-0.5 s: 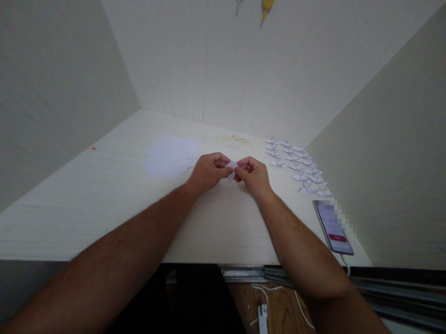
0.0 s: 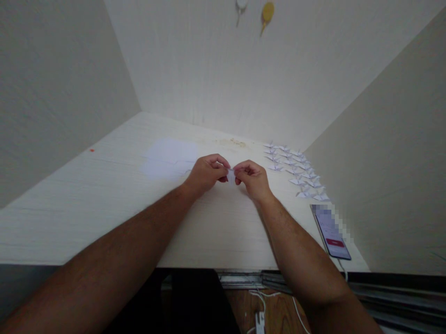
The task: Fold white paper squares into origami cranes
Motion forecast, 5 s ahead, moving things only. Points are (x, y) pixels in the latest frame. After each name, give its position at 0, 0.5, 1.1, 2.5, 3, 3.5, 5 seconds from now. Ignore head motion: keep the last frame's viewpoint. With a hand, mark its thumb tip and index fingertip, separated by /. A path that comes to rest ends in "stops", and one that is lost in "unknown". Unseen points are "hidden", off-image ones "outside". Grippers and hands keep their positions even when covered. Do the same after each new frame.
right hand: (235, 172)/(235, 170) (236, 172)/(237, 169) (235, 171)/(237, 167) (233, 169)/(234, 170) (231, 168)/(232, 173) (228, 173)/(228, 185) (233, 170)/(232, 173)

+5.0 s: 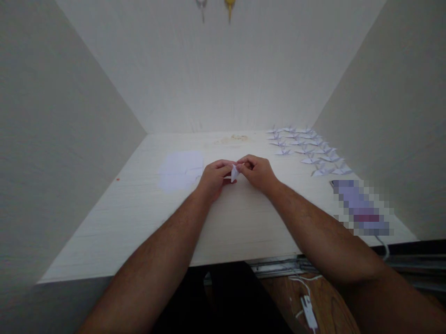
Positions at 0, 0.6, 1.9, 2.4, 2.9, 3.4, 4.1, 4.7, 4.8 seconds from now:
partly folded white origami paper: (234, 173) (234, 169) (234, 168) (235, 165) (236, 163) (236, 163) (237, 165) (240, 162) (241, 162)

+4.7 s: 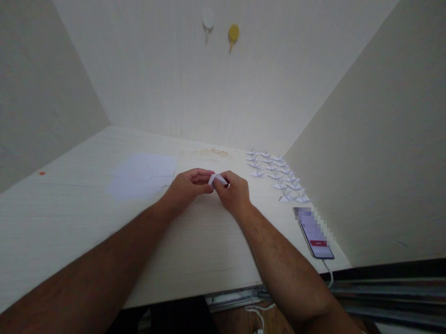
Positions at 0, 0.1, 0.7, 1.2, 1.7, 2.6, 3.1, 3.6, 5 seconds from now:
partly folded white origami paper: (217, 179) (217, 179) (220, 181) (218, 181) (219, 183) (211, 185) (214, 181) (214, 182) (206, 182)
left hand: (215, 189)/(214, 175) (216, 190)/(215, 176) (217, 191)/(218, 177) (216, 190)/(217, 177) (217, 189)/(216, 178) (212, 179)/(210, 179) (212, 178)/(208, 178) (215, 180)/(213, 178) (209, 181)/(209, 178)
right hand: (215, 180)/(216, 182) (217, 179)/(217, 181) (224, 181)/(218, 178) (221, 181)/(220, 177) (223, 181)/(218, 181) (216, 184)/(213, 178) (218, 179)/(222, 184) (222, 176)/(221, 176) (209, 181)/(211, 180)

